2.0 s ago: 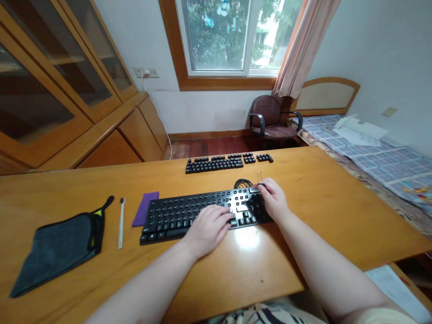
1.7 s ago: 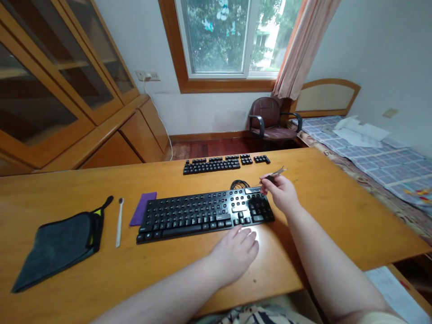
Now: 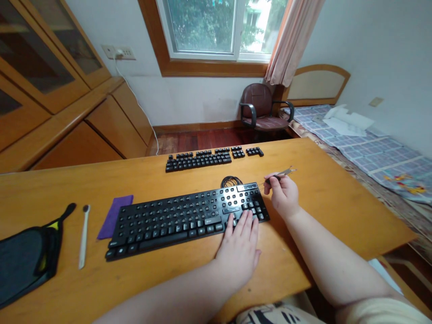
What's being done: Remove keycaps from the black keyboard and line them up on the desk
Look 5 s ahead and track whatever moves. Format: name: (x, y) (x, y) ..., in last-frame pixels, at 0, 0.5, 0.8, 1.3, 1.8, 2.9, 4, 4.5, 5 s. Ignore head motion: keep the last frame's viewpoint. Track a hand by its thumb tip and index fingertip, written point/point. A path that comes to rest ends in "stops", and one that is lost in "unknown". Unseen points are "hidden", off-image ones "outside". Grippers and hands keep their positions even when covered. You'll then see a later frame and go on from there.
wire keycap puller with black handle: (278, 176) (248, 194) (243, 202) (250, 199) (251, 201) (266, 198) (277, 230) (277, 215) (274, 222)
black keycap: hidden hidden hidden (242, 208) (242, 208) (247, 217) (248, 221) (253, 227) (254, 229)
right hand: (269, 179)/(262, 180) (244, 197)/(244, 202) (244, 212)/(240, 212) (246, 205)/(248, 207) (242, 202)/(248, 208) (253, 200)/(257, 208) (260, 237)/(248, 226) (264, 222)/(257, 224) (256, 224)/(257, 232)

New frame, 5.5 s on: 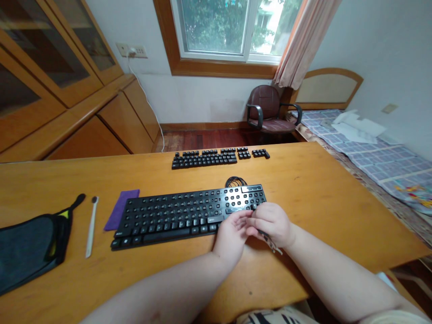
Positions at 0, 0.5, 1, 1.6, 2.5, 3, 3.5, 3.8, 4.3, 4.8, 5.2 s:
wire keycap puller with black handle: (265, 237) (261, 206) (258, 211) (269, 174) (261, 162) stops
black keycap: (248, 221) (247, 212) (244, 210) (264, 174) hidden hidden hidden (257, 159) stops
left hand: (261, 228)/(253, 214) (251, 217)/(247, 207) (246, 214)/(241, 205) (256, 225)/(260, 226) stops
right hand: (250, 233)/(246, 226) (260, 206)/(251, 200) (248, 217)/(242, 209) (264, 176)/(266, 174) (256, 162)/(257, 160) (258, 163)/(258, 160) stops

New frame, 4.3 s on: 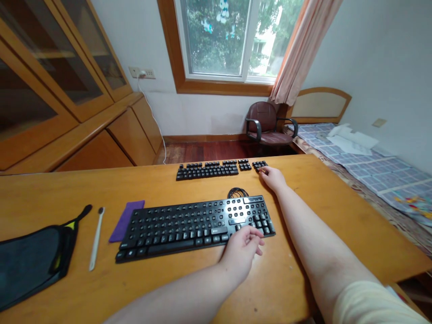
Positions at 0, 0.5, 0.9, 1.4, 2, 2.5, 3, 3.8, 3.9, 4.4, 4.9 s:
wire keycap puller with black handle: (264, 172) (264, 172) (264, 172) (273, 165) (273, 169) (279, 162) (283, 200) (263, 206) (263, 206) (264, 214) (264, 215)
left hand: (258, 239)/(261, 238) (258, 239)/(262, 238) (258, 239)/(261, 238) (258, 239)/(261, 238) (259, 240)/(261, 238) (259, 239)/(262, 238) (269, 262)/(277, 249) (267, 260)/(266, 232) stops
right hand: (261, 173)/(259, 170) (260, 172)/(258, 169) (260, 172)/(259, 169) (269, 166)/(271, 165) (269, 168)/(272, 169) (278, 162)/(276, 164) (284, 192)/(271, 204) (255, 209)/(256, 213) (255, 210)/(255, 214) (255, 217)/(254, 217) (255, 217)/(253, 216)

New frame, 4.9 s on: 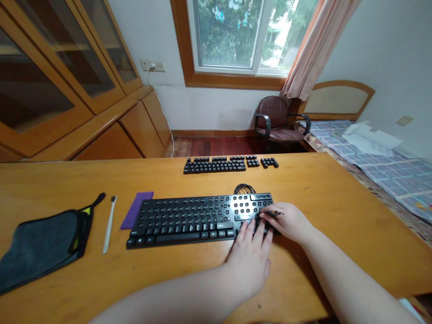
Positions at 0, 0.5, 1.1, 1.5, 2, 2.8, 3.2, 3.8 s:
wire keycap puller with black handle: (271, 213) (270, 210) (269, 208) (269, 208) (287, 198) (277, 212) (278, 217) (278, 223)
black keycap: hidden (259, 215) (259, 215) (258, 214) (271, 204) (257, 220) stops
left hand: (275, 258)/(272, 230) (275, 258)/(271, 229) (275, 259)/(270, 229) (275, 259)/(271, 229) (274, 259)/(271, 228) (260, 226)/(258, 217) (264, 227)/(260, 221) (256, 219)/(256, 218)
right hand: (262, 215)/(260, 214) (262, 210)/(260, 210) (261, 209)/(261, 210) (261, 208)/(262, 210) (274, 199)/(272, 202) (264, 215)/(262, 215) (264, 223)/(261, 221) (263, 230)/(259, 226)

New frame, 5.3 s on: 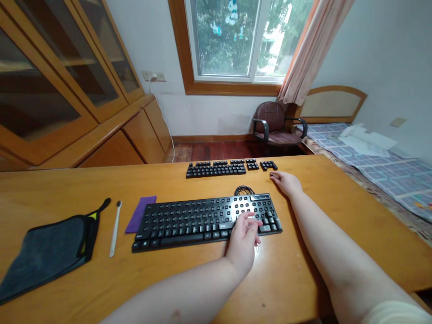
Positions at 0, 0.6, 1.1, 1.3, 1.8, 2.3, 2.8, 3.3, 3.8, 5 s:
wire keycap puller with black handle: (277, 177) (278, 176) (276, 170) (276, 170) (276, 171) (276, 170) (287, 170) (286, 199) (282, 200) (278, 210)
black keycap: (272, 176) (271, 174) (269, 168) stops
left hand: (255, 222)/(254, 216) (257, 223)/(255, 216) (258, 225)/(255, 216) (258, 225)/(255, 217) (257, 226)/(255, 216) (256, 227)/(255, 217) (261, 230)/(264, 224) (280, 257)/(278, 229) stops
right hand: (271, 177)/(271, 173) (272, 176)/(273, 171) (271, 170)/(272, 169) (271, 170)/(271, 168) (271, 171)/(270, 168) (272, 170)/(271, 167) (283, 167)/(279, 169) (276, 197)/(279, 204) (272, 198)/(277, 207) (265, 210)/(269, 214)

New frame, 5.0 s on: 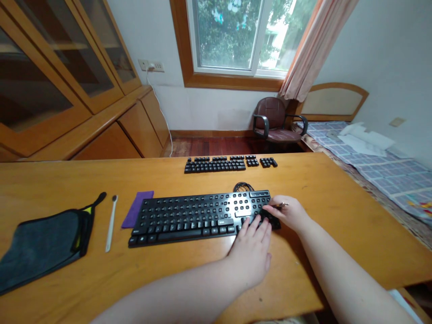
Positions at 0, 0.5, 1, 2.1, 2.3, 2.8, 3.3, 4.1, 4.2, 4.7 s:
wire keycap puller with black handle: (277, 207) (277, 211) (279, 204) (298, 207) (291, 202) (278, 210) (278, 214) (289, 210) (288, 206) (286, 196)
black keycap: (265, 213) (265, 213) (265, 213) (277, 206) (272, 206) (258, 218) (253, 223) (253, 213) (253, 213) (275, 190)
left hand: (277, 256)/(273, 226) (277, 254)/(272, 226) (279, 257)/(272, 226) (279, 260)/(272, 226) (273, 250)/(272, 223) (260, 223)/(262, 212) (264, 224)/(264, 218) (255, 214)/(255, 208) (256, 216)/(256, 211) (257, 221)/(253, 208)
right hand: (265, 207)/(267, 211) (269, 212)/(266, 210) (270, 206)/(269, 213) (285, 207)/(277, 203) (281, 203)/(274, 204) (270, 212)/(262, 214) (269, 218)/(262, 218) (281, 208)/(270, 214) (280, 204)/(269, 203) (275, 196)/(274, 191)

